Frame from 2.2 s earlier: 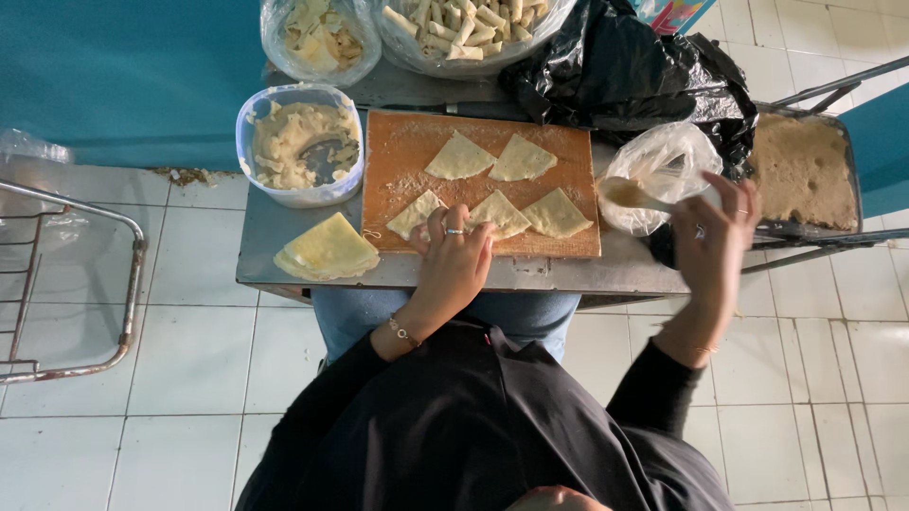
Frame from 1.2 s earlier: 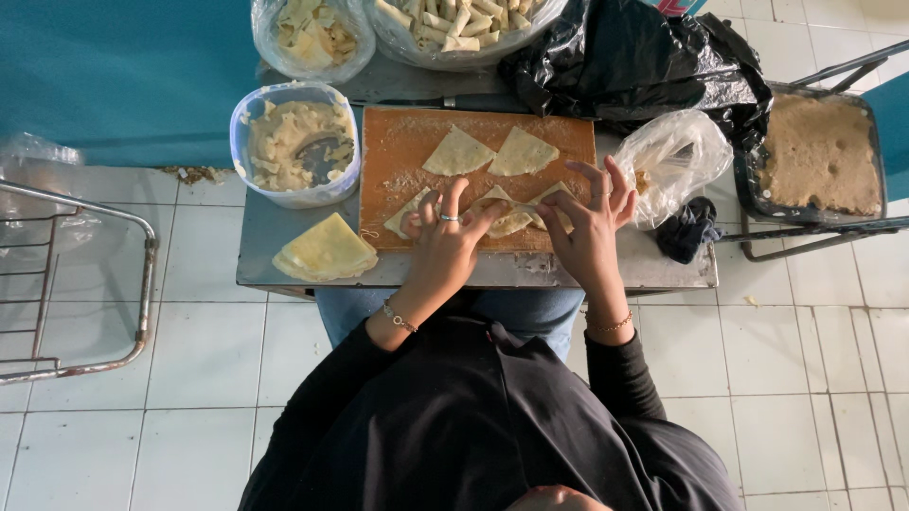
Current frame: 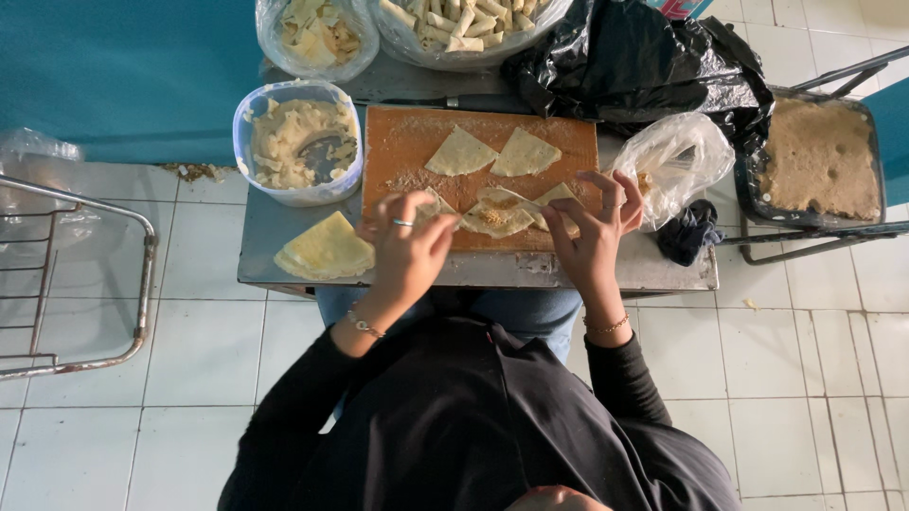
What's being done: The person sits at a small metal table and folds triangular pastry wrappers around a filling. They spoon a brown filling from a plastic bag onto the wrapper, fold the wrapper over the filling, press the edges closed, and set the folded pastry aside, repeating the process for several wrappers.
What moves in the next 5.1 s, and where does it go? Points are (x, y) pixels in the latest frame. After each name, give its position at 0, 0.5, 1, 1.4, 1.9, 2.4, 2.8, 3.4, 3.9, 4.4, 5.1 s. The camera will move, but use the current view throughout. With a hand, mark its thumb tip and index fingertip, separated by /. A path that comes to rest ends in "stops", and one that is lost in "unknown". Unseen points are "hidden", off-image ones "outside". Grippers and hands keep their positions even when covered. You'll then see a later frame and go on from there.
small translucent plastic spoon: (520, 206) (454, 207) (447, 210) (453, 210) (459, 205) (565, 183) (677, 194) (665, 194) (696, 188) (594, 207) (588, 203)
left hand: (447, 230)/(451, 219) (402, 228)/(429, 208) (403, 233)/(439, 217) (398, 235)/(424, 225) (398, 233)/(427, 212) (413, 218)/(421, 209) (428, 211)/(426, 208) (432, 216)/(433, 211) (463, 223)/(465, 214) (517, 229)/(541, 212) (534, 218)/(562, 204)
right hand: (544, 213)/(552, 211) (472, 215)/(482, 210) (465, 217)/(475, 212) (475, 217)/(485, 210) (481, 215)/(489, 211) (597, 202)/(606, 210) (696, 214)/(700, 220) (673, 205)/(676, 197) (721, 202)/(724, 204) (622, 213)/(627, 207) (610, 209)/(619, 201)

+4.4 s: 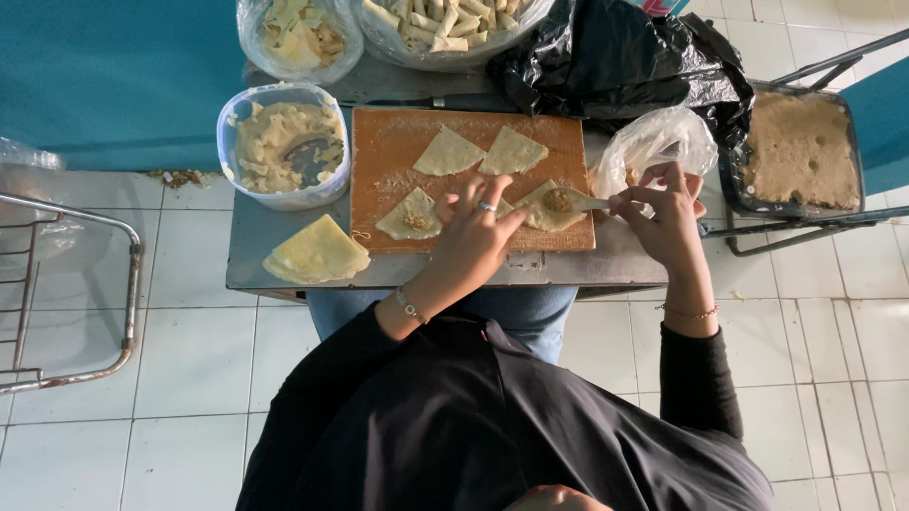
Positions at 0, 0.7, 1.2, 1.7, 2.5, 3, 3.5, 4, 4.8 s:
small translucent plastic spoon: (582, 203) (577, 199) (589, 188) (488, 134) (474, 133) (522, 130) (535, 128) (543, 124) (644, 178)
left hand: (507, 227)/(530, 209) (524, 216)/(551, 201) (488, 186)/(517, 173) (421, 170)/(447, 149) (419, 169)/(445, 137) (466, 162)/(497, 136) (489, 159)/(513, 135) (487, 171)/(490, 168) (451, 220)/(442, 211)
right hand: (611, 208)/(615, 203) (599, 205)/(607, 196) (616, 194)/(622, 183) (513, 131)/(517, 120) (490, 125)/(497, 116) (541, 121)/(546, 108) (554, 120)/(560, 109) (566, 117)/(573, 106) (656, 181)/(669, 175)

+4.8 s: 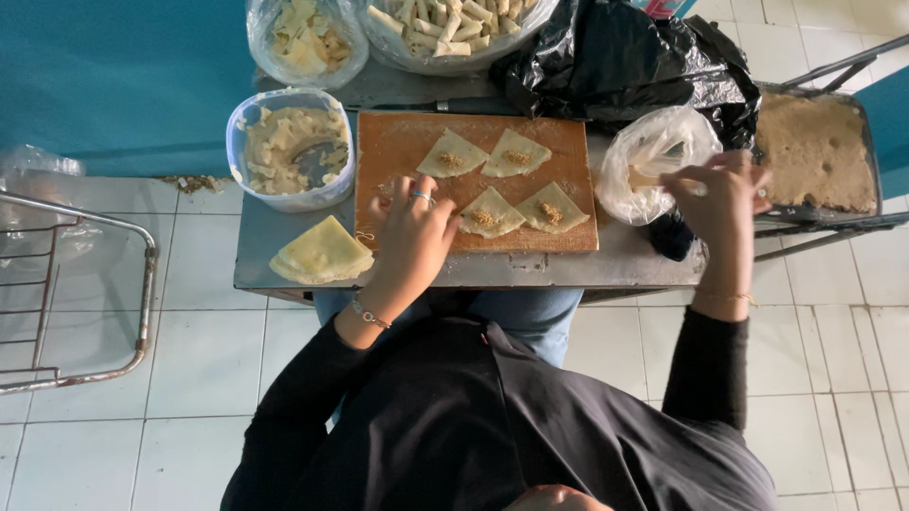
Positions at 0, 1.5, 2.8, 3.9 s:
left hand: (456, 223)/(447, 214) (486, 224)/(499, 194) (488, 219)/(485, 216) (481, 221)/(477, 215)
right hand: (663, 184)/(676, 178) (510, 229)/(526, 189) (500, 222)/(504, 208) (494, 223)/(496, 211)

